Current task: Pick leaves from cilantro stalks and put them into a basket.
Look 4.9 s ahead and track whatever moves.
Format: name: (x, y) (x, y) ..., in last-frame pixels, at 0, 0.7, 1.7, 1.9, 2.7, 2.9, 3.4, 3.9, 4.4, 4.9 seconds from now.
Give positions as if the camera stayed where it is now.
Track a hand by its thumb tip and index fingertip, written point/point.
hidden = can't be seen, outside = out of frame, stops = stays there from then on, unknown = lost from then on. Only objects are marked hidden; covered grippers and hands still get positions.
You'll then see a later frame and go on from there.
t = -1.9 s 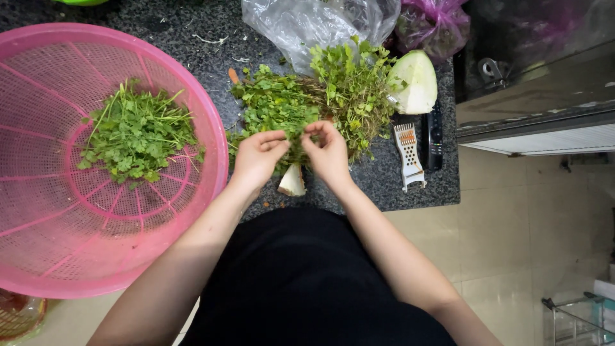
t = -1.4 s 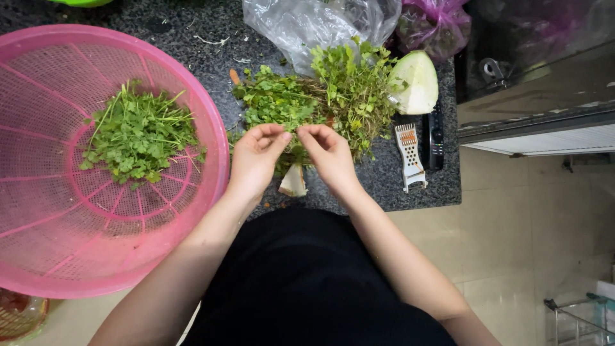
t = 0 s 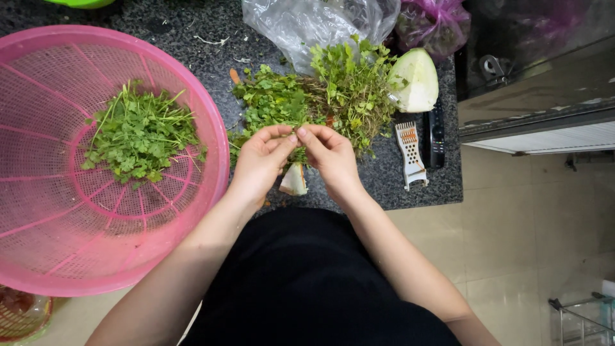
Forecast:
cilantro sprig: hidden hidden hidden hidden hidden (299, 131) (289, 135) (290, 130) (286, 133) (284, 132)
left hand: (293, 138)/(292, 130) (280, 129)/(285, 130) (286, 136)/(279, 114) (283, 136)/(275, 115) (217, 112)/(202, 96) (256, 120)/(254, 108) (286, 134)/(287, 125) (284, 133)/(284, 123) (279, 128)/(281, 124) (277, 122)/(281, 122)
right hand: (302, 133)/(297, 133) (303, 136)/(301, 140) (303, 139)/(310, 135) (310, 133)/(314, 129) (304, 129)/(310, 136) (304, 126)/(312, 127) (291, 148)/(295, 149) (294, 144)/(291, 141) (292, 145)/(291, 143) (299, 138)/(299, 145)

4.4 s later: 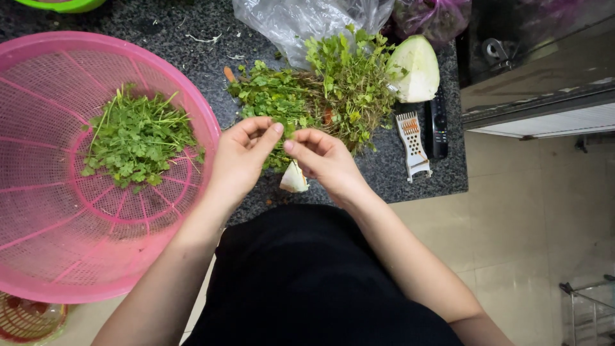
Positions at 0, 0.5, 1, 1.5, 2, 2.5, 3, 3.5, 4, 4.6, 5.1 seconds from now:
cilantro sprig: hidden hidden hidden hidden hidden (293, 120) (295, 136) (303, 130) stops
left hand: (276, 130)/(278, 125) (273, 124)/(278, 124) (280, 131)/(281, 128) (144, 115)/(116, 112) (269, 145)/(277, 127) (291, 148)/(282, 122) (286, 146)/(280, 138) (294, 149)/(293, 127) (297, 130)/(301, 123) (298, 131)/(303, 127) (299, 131)/(303, 131)
right hand: (289, 146)/(289, 145) (296, 140)/(296, 147) (297, 139)/(294, 130) (348, 95)/(346, 90) (297, 123)/(300, 118) (314, 121)/(311, 118) (310, 142)/(315, 139) (314, 137)/(312, 134) (316, 140)/(311, 139) (314, 139)/(309, 143) (312, 140)/(311, 150)

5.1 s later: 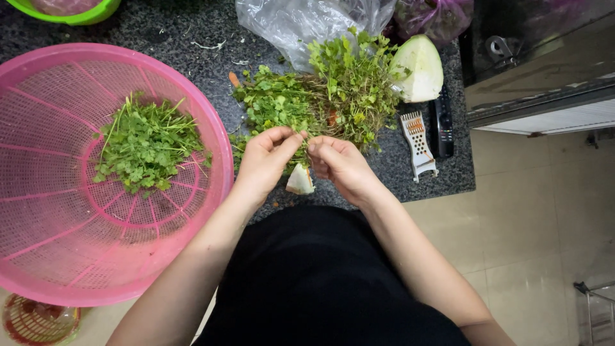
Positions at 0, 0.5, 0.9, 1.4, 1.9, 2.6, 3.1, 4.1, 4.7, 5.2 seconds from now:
cilantro sprig: (304, 134) (305, 130) (301, 129) (222, 112) hidden hidden hidden hidden hidden hidden
cilantro sprig: hidden hidden hidden hidden hidden (304, 141) (289, 145) (298, 142) hidden hidden
left hand: (299, 136)/(304, 136) (301, 139)/(302, 137) (297, 139)/(298, 138) (239, 120)/(245, 118) (228, 125)/(227, 106) (298, 144)/(300, 137) (289, 138)/(292, 133) (299, 149)/(297, 145) (172, 122)/(168, 114) (291, 144)/(294, 128)
right hand: (312, 145)/(312, 155) (316, 142)/(312, 140) (326, 132)/(325, 131) (367, 108)/(388, 92) (314, 157)/(318, 150) (317, 143)/(308, 148) (309, 148)/(302, 148) (311, 144)/(304, 151) (308, 132)/(308, 127) (310, 134)/(307, 134)

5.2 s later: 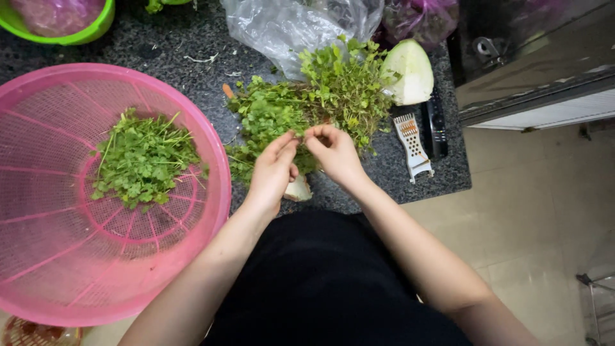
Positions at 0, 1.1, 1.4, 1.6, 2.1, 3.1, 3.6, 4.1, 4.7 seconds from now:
left hand: (290, 149)/(293, 133) (300, 138)/(301, 136) (285, 133)/(286, 132) (211, 132)/(210, 123) (343, 173)/(349, 164) (461, 339)/(457, 330) outside outside outside
right hand: (308, 138)/(306, 138) (315, 137)/(308, 142) (343, 121)/(338, 121) (397, 87)/(410, 80) (400, 193)/(386, 183) outside unknown

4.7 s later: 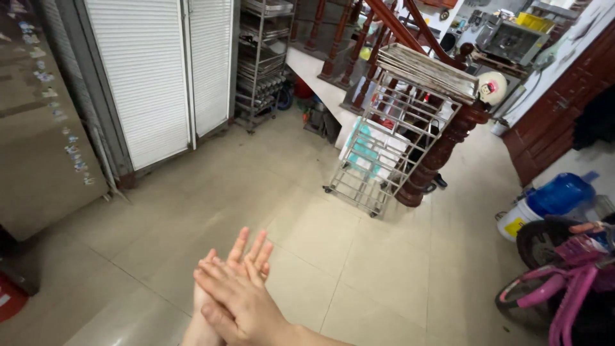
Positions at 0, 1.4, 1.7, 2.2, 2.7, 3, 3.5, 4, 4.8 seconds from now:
right hand: (205, 309)/(197, 275) outside outside outside outside outside outside outside outside

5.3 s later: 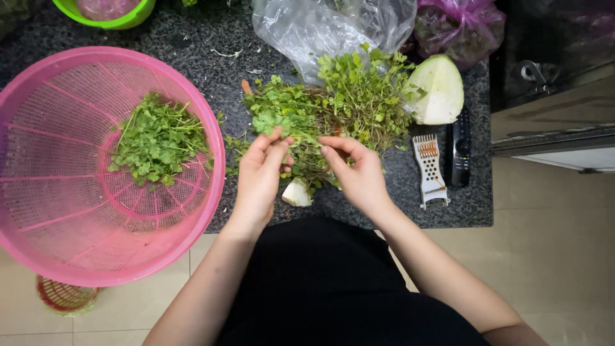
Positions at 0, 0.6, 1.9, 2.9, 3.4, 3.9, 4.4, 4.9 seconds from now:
cilantro sprig: (284, 130) (290, 142) hidden hidden hidden hidden hidden hidden
cilantro sprig with a yellow leaf: hidden hidden hidden (297, 128) (328, 109) (303, 125) (296, 137) (293, 149)
left hand: (284, 144)/(287, 131) (293, 142)/(296, 131) (179, 165)/(164, 151) (297, 145)/(300, 146) (289, 150)/(288, 147) (302, 145)/(307, 140) (293, 149)/(300, 151) (288, 153)/(293, 154)
right hand: (324, 152)/(321, 141) (322, 157)/(321, 150) (305, 141)/(307, 138) (310, 150)/(310, 146) (338, 133)/(334, 131) (320, 149)/(313, 149) (316, 157)/(305, 163) (314, 164)/(307, 172)

